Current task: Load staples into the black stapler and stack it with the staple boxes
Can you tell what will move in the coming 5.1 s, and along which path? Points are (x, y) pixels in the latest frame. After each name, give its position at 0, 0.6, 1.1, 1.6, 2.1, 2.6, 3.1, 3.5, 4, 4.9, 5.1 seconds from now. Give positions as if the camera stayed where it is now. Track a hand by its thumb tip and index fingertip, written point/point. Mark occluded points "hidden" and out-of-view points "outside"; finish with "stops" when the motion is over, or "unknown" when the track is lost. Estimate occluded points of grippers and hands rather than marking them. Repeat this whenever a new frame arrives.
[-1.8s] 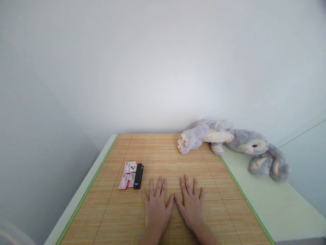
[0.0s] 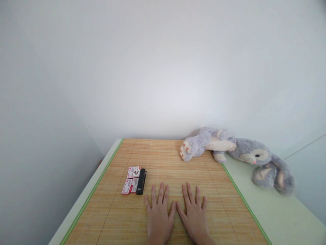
black stapler: (141, 182) (141, 182) (141, 182) (142, 181) (168, 178) (171, 177) (179, 178) stops
red and white staple box with gray picture: (134, 185) (134, 185) (134, 185) (134, 185) (134, 185) (134, 185) (134, 185) (150, 195) (180, 199) (172, 198) (170, 198)

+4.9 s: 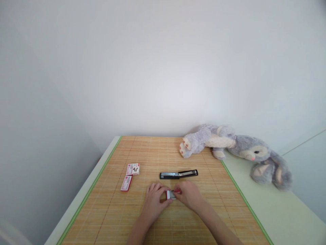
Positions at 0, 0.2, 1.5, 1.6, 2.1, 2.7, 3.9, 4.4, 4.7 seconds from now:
black stapler: (179, 174) (179, 174) (179, 174) (179, 174) (181, 184) (180, 185) (175, 185) (180, 184) (191, 187)
left hand: (171, 201)/(171, 192) (171, 201)/(171, 192) (169, 190)/(168, 183) (165, 183)/(163, 175) (171, 191)/(171, 183) (171, 192)/(171, 184) (171, 192)/(171, 183) (164, 188)/(169, 180) (178, 212)/(193, 204)
right hand: (177, 193)/(177, 193) (174, 194)/(174, 195) (180, 198)/(177, 188) (178, 196)/(175, 191) (176, 185)/(175, 185) (176, 186)/(174, 182) (180, 183)/(178, 176) (177, 183)/(178, 180) (188, 180)/(190, 181)

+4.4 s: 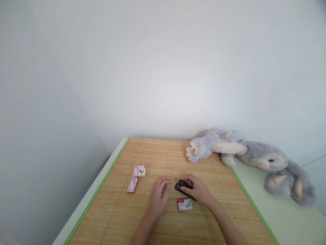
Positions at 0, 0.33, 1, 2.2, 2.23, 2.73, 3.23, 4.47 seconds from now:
black stapler: (186, 189) (198, 193) (190, 192) stops
red and white staple box with gray picture: (185, 204) (184, 202) (183, 197) hidden hidden hidden hidden hidden
red and white staple box: (132, 184) (132, 184) (132, 184) (183, 196) (183, 196) (184, 196) (184, 196) hidden
red and white staple box: (136, 171) (136, 171) (136, 171) (136, 171) (136, 171) (136, 171) (135, 174) (183, 195)
small white box with black picture: (142, 171) (142, 171) (142, 171) (142, 171) (142, 171) (142, 171) (142, 171) (154, 171)
left hand: (170, 192)/(175, 185) (184, 219)/(200, 212) (183, 208)/(184, 183) (188, 207)/(179, 184) (188, 209)/(179, 184) (184, 202)/(182, 182) (136, 178)/(135, 168) (153, 170)/(153, 169)
right hand: (183, 188)/(184, 186) (195, 186)/(196, 187) (192, 191)/(189, 190) (193, 194)/(191, 190) (193, 194)/(191, 190) (192, 194)/(190, 190) (192, 194)/(191, 189) (185, 210)/(190, 184)

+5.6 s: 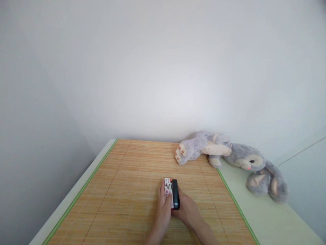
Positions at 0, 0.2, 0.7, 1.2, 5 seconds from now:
black stapler: (175, 194) (184, 193) (209, 191) stops
red and white staple box: (169, 196) (178, 196) (205, 194) (206, 196) (207, 196)
small white box with black picture: (168, 184) (177, 184) (199, 183) stops
left hand: (169, 193)/(165, 181) (177, 194)/(172, 181) (203, 193)/(195, 179) (199, 202)/(198, 183) (130, 212)/(126, 194)
right hand: (173, 209)/(173, 186) (183, 208)/(181, 187) (210, 207)/(204, 189) (210, 208)/(207, 191) (219, 218)/(220, 199)

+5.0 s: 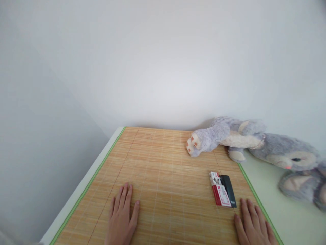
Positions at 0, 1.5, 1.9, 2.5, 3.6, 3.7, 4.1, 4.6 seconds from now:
black stapler: (228, 190) (215, 189) (174, 190) (189, 189) (185, 192) (184, 193) (167, 196) (179, 195)
red and white staple box with gray picture: hidden hidden hidden (161, 199) (164, 198) (164, 201) (163, 221) (165, 219)
red and white staple box: (223, 195) (210, 195) (163, 201) (149, 183) (121, 214) stops
small white box with black picture: (215, 179) (206, 181) (165, 185) stops
left hand: (136, 204)/(131, 186) (213, 191)/(203, 173) unknown
right hand: (238, 224)/(241, 202) (217, 182)/(216, 173) (173, 187)/(181, 175) (187, 191)/(197, 179) (185, 198)/(187, 180) (183, 198)/(185, 181) (163, 196)/(163, 192) (198, 192)/(190, 182)

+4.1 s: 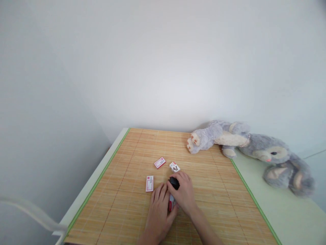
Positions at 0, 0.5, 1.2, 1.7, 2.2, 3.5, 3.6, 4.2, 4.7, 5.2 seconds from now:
black stapler: (174, 183) (184, 181) stops
red and white staple box with gray picture: (172, 203) (174, 201) (173, 197) (176, 199) (172, 198) (167, 197) (166, 198) (171, 196) (173, 197) (174, 197)
left hand: (174, 204)/(173, 186) (174, 201)/(171, 183) (170, 210)/(172, 196) (172, 206)/(172, 193) (168, 207)/(170, 194) (164, 204)/(165, 193) (164, 204)/(165, 194) (162, 206)/(164, 192) (170, 208)/(169, 189) (175, 204)/(171, 184)
right hand: (171, 182)/(171, 179) (201, 177)/(193, 170) (190, 195)/(185, 193) (185, 195)/(185, 202) (179, 196)/(181, 203) (169, 197)/(167, 198) (170, 200)/(168, 202) (175, 199)/(172, 194) (180, 202)/(176, 189) (202, 185)/(198, 178)

